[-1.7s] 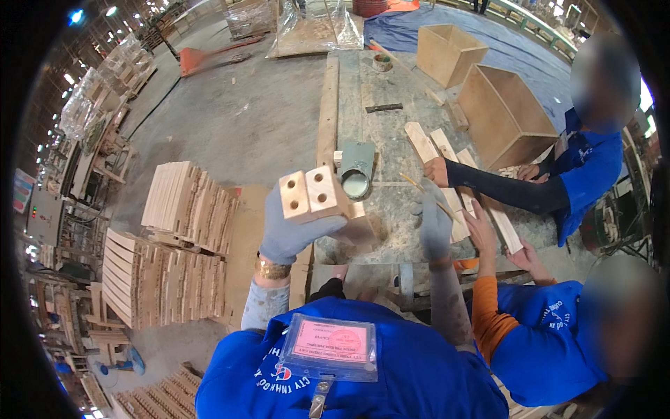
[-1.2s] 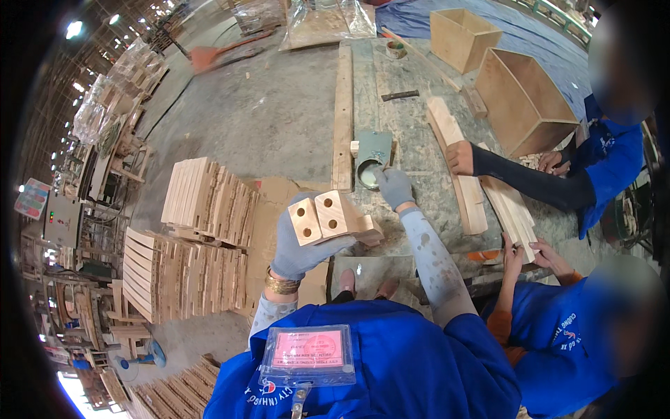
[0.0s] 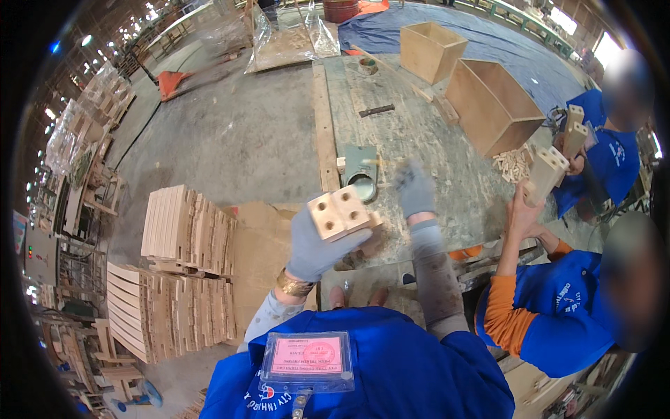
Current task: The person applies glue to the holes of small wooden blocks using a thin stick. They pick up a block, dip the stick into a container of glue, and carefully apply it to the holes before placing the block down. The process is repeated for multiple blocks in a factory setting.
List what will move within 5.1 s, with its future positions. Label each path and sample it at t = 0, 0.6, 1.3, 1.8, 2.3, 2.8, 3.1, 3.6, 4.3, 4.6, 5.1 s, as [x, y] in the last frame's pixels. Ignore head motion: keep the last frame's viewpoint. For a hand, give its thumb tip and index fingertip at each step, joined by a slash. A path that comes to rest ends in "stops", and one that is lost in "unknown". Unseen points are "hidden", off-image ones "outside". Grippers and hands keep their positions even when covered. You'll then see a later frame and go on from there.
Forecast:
bundle of wooden blocks with drilled holes: [344, 218] [416, 197] [417, 197] [416, 194] [416, 196] [418, 197] [417, 198] [414, 197] [337, 205] [320, 216] [315, 215]
thin wooden glue stick: [403, 168] [477, 115] [439, 116] [465, 108] [465, 135] [455, 140] [487, 136] [459, 118] [424, 126] [370, 168] [368, 173]
left hand: [367, 234]/[348, 204] [426, 220]/[409, 181] [429, 221]/[410, 185] [429, 216]/[410, 185] [428, 219]/[412, 183] [429, 221]/[411, 186] [428, 221]/[409, 186] [427, 219]/[408, 185] [362, 220]/[338, 191] [343, 231]/[318, 202] [339, 229]/[316, 204]
right hand: [414, 159]/[408, 162] [448, 116]/[455, 126] [409, 128]/[438, 143] [436, 106]/[449, 120] [435, 138]/[451, 151] [425, 154]/[452, 172] [456, 136]/[465, 150] [437, 128]/[455, 143] [418, 120]/[423, 130] [363, 167]/[372, 169] [362, 174]/[369, 179]

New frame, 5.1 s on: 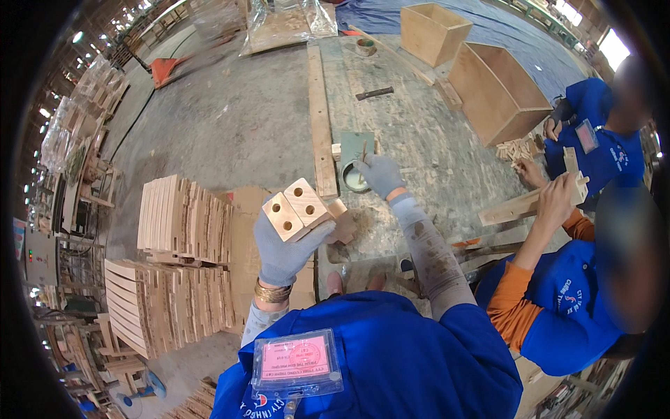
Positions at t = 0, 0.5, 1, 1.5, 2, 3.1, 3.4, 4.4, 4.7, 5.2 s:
bundle of wooden blocks with drilled holes: [306, 213] [314, 204] [386, 184] [387, 181] [384, 183] [371, 183] [324, 180] [254, 161] [258, 211] [258, 222]
thin wooden glue stick: [363, 160] [408, 130] [463, 97] [434, 97] [481, 118] [525, 129] [431, 173] [316, 166] [394, 145] [366, 165]
left hand: [332, 228]/[306, 201] [338, 217]/[309, 185] [404, 206]/[384, 170] [401, 205]/[380, 165] [402, 204]/[383, 172] [390, 203]/[367, 167] [318, 162]/[297, 139] [267, 214]/[273, 199] [233, 210]/[251, 193] [217, 214]/[231, 194]
right hand: [357, 163]/[365, 167] [409, 121]/[404, 130] [430, 105]/[436, 108] [398, 116]/[424, 130] [449, 122]/[453, 123] [485, 122]/[481, 109] [383, 222]/[416, 176] [284, 194]/[300, 140] [383, 142]/[384, 158] [356, 164]/[366, 173]

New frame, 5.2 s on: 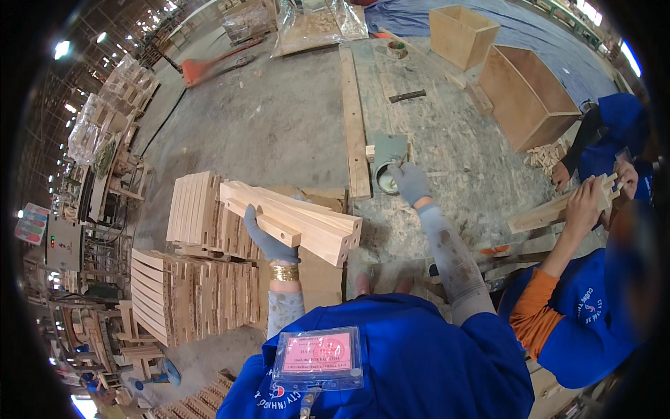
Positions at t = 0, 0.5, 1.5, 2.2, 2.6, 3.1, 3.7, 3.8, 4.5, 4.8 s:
bundle of wooden blocks with drilled holes: [292, 219] [307, 209] [327, 184] [327, 181] [326, 179] [327, 177] [323, 176] [325, 176] [315, 184] [300, 193]
thin wooden glue stick: [399, 168] [407, 180] [460, 172] [470, 162] [461, 172] [446, 180] [445, 184] [446, 184] [414, 168] [404, 172]
left hand: [251, 209]/[266, 191] [260, 197]/[279, 184] [277, 172]/[302, 162] [276, 170]/[296, 161] [276, 168]/[296, 160] [276, 168]/[298, 158] [269, 169]/[294, 158] [272, 168]/[295, 158] [259, 178]/[278, 169] [250, 187]/[269, 178]
right hand: [390, 166]/[399, 175] [422, 179]/[416, 179] [438, 165]/[438, 159] [456, 153]/[450, 149] [446, 164]/[441, 161] [419, 178]/[415, 174] [418, 184]/[417, 176] [416, 184]/[415, 176] [405, 166]/[414, 173] [397, 172]/[406, 180]

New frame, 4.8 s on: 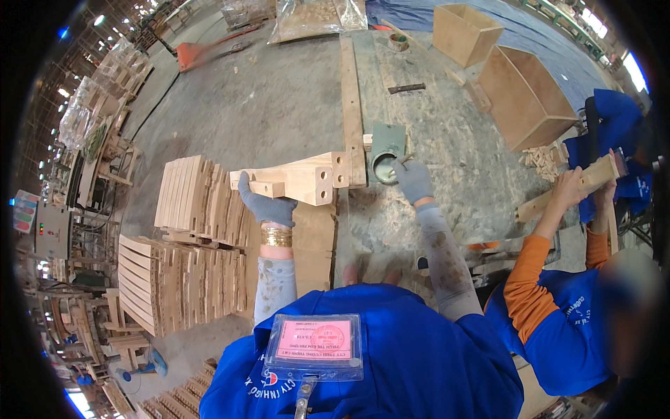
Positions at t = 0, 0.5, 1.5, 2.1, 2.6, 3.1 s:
bundle of wooden blocks with drilled holes: [294, 179] [305, 173] [336, 163] [337, 162] stops
thin wooden glue stick: [401, 163] [406, 182] [471, 203] [472, 196] [471, 208] [460, 208]
left hand: [243, 172]/[263, 162] [252, 166]/[275, 156] [286, 151]/[313, 143] stops
right hand: [394, 163]/[402, 172] [413, 171]/[407, 173] [448, 196]/[451, 187] [453, 188]/[452, 181] [451, 201]/[448, 193] [432, 204]/[430, 193]

